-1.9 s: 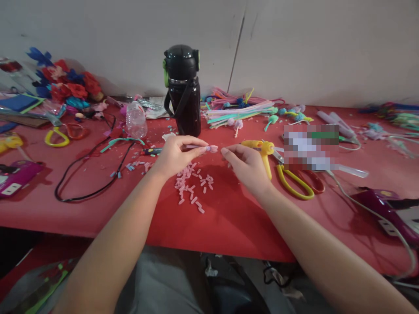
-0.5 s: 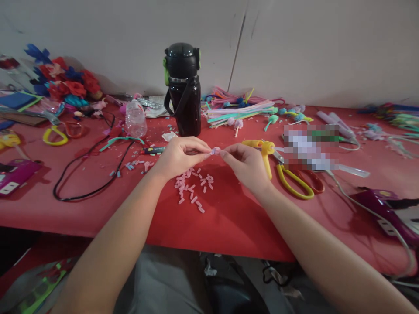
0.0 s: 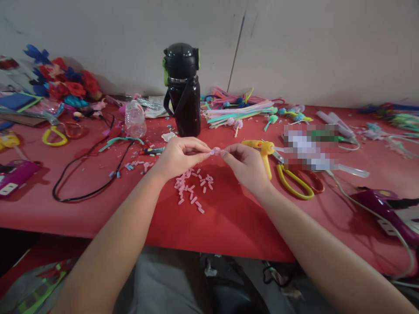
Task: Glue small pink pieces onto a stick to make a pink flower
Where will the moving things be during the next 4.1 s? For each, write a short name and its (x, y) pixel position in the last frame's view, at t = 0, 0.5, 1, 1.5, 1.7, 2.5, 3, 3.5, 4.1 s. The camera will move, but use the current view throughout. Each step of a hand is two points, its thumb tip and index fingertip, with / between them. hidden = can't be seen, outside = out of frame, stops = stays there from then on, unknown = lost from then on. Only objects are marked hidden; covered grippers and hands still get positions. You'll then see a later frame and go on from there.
pink flower on a stick: (215, 152) (211, 148) (206, 145) (205, 141) (205, 145) (212, 153) (206, 150) (203, 150) (201, 151)
yellow hot glue gun: (263, 147) (263, 147) (263, 147) (263, 147) (263, 147) (263, 147) (263, 147) (261, 150) (244, 156)
left hand: (216, 155)/(213, 154) (213, 150)/(206, 147) (205, 148)/(200, 142) (204, 144)/(200, 138) (206, 146)/(200, 142) (215, 154)/(208, 153) (207, 150)/(204, 148) (204, 148)/(200, 143) (202, 149)/(200, 140)
right hand: (221, 151)/(222, 157) (226, 147)/(226, 157) (223, 151)/(224, 157) (225, 150)/(225, 158) (221, 154)/(223, 158) (217, 153)/(219, 159) (218, 162)/(224, 170) (249, 166)/(272, 173) (232, 165)/(234, 172)

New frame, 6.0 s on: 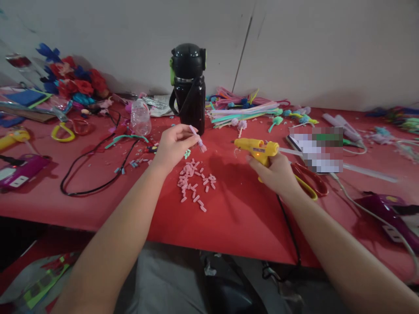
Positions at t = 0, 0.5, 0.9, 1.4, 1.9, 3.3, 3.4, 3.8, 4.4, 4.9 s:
pink flower on a stick: (200, 143) (200, 144) (199, 143) (205, 148) (205, 149) (207, 157) (210, 161) (215, 168) (215, 165) (215, 168)
small pink piece: hidden hidden hidden (214, 152) (214, 153) (218, 160) (220, 156) (220, 161) (221, 155) (221, 155)
left hand: (203, 136)/(198, 133) (199, 136)/(194, 129) (196, 136)/(193, 132) (203, 141)/(201, 137) (204, 141)/(202, 135) (211, 149)/(212, 140) (215, 153)/(217, 146) (219, 161)/(222, 155) (219, 158)/(220, 151) (220, 159)/(218, 152)
right hand: (248, 158)/(249, 158) (255, 173)/(277, 180) (213, 158)/(224, 170) (211, 149)/(224, 165) (211, 152)/(223, 166) (221, 163)/(224, 163) (223, 160)/(226, 159) (221, 162)/(230, 156) (223, 156)/(223, 159) (224, 157)/(224, 161)

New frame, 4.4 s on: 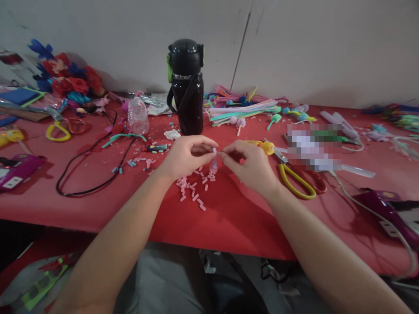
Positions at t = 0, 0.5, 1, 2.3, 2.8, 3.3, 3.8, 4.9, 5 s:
pink flower on a stick: (214, 163) (214, 167) (210, 156) (208, 155) (208, 153) (209, 141) (216, 139) (221, 143) (217, 141)
small pink piece: (219, 154) (220, 154) (219, 155) (212, 162) (212, 163) hidden hidden hidden hidden
left hand: (218, 156)/(218, 149) (218, 157)/(217, 150) (214, 146)/(209, 138) (211, 142)/(205, 139) (209, 141)/(203, 138) (200, 131)/(194, 126) (207, 137)/(201, 132) (222, 151)/(215, 147) (216, 147)/(210, 147)
right hand: (222, 154)/(222, 157) (223, 155)/(223, 159) (226, 156)/(224, 159) (218, 162)/(213, 168) (215, 164)/(213, 168) (216, 157)/(218, 163) (211, 159)/(212, 172) (212, 155)/(205, 162) (209, 158)/(207, 170)

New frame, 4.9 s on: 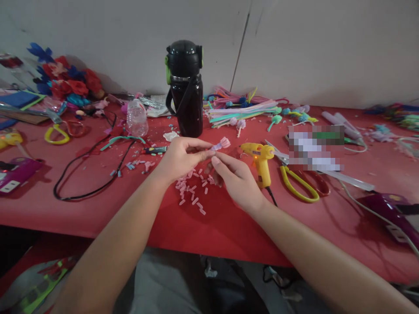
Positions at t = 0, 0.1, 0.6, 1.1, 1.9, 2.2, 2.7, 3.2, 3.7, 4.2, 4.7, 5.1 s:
pink flower on a stick: (221, 145) (217, 143) (219, 147) (204, 126) (212, 150) (213, 150) (213, 152) (213, 153) (207, 146) (208, 148) stops
yellow hot glue gun: (261, 154) (261, 154) (261, 154) (261, 154) (261, 154) (261, 154) (261, 154) (261, 154) (261, 154) (260, 153) (250, 155) (247, 156)
left hand: (222, 154)/(215, 149) (216, 149)/(210, 149) (218, 154)/(212, 156) (201, 135)/(197, 135) (207, 153)/(205, 154) (207, 153)/(206, 155) (207, 153)/(206, 155) (206, 154)/(205, 155) (199, 150)/(202, 149) (202, 149)/(202, 149) (202, 150)/(202, 152) (201, 151)/(204, 152)
right hand: (212, 158)/(205, 165) (209, 161)/(207, 173) (215, 153)/(217, 158) (213, 164)/(217, 172) (221, 151)/(223, 155) (221, 152)/(221, 158) (222, 153)/(223, 158) (220, 154)/(222, 159) (218, 171)/(227, 181) (245, 167)/(265, 174) (236, 162)/(239, 173) (234, 165)/(242, 177)

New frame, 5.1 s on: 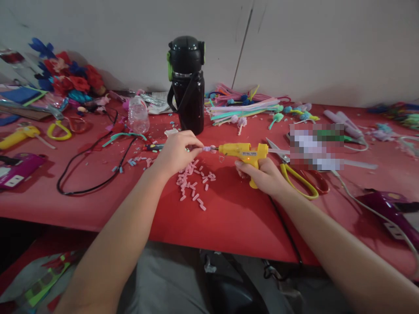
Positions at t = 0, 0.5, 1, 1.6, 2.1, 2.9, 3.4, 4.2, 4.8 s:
pink flower on a stick: (209, 148) (209, 149) (209, 148) (207, 143) (205, 142) (216, 138) (223, 142) (222, 139) (214, 143)
yellow hot glue gun: (247, 154) (246, 153) (248, 152) (257, 149) (262, 148) stops
left hand: (202, 148)/(205, 149) (203, 148)/(205, 150) (202, 147)/(204, 148) (200, 143)/(201, 144) (198, 143)/(200, 141) (211, 143)/(208, 145) (218, 146)/(216, 153) (222, 145)/(215, 155) (204, 144)/(208, 147)
right hand: (235, 162)/(242, 174) (234, 161)/(246, 175) (235, 161)/(247, 174) (244, 157)/(255, 165) (221, 191)/(223, 195) (217, 156)/(224, 158) (217, 153)/(238, 152) (217, 149)/(220, 157) (224, 147)/(225, 154)

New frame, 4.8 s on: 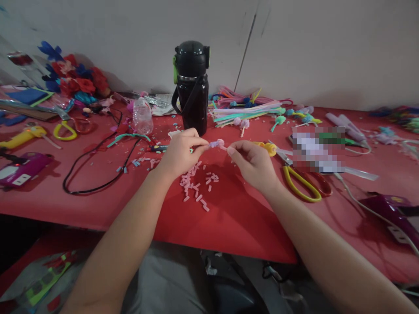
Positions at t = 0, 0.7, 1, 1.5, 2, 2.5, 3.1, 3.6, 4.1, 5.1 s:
pink flower on a stick: (217, 144) (217, 148) (217, 149) (217, 149) (218, 149) (217, 149) (218, 150) (220, 152) (212, 147) (214, 153)
yellow hot glue gun: (266, 149) (266, 149) (266, 149) (266, 149) (266, 149) (266, 149) (266, 149) (266, 149) (266, 149) (251, 158)
left hand: (208, 145)/(211, 148) (207, 148)/(211, 152) (208, 149)/(211, 153) (207, 148)/(211, 152) (209, 149)/(211, 152) (209, 150)/(211, 155) (212, 151)/(213, 156) (215, 153)/(215, 158) (208, 149)/(209, 153) (208, 153)/(209, 154)
right hand: (228, 148)/(229, 155) (223, 150)/(223, 155) (223, 150)/(224, 156) (224, 151)/(230, 155) (223, 151)/(229, 155) (223, 154)/(223, 146) (221, 150)/(222, 155) (221, 150)/(223, 155) (227, 161)/(228, 168) (241, 168)/(240, 167)

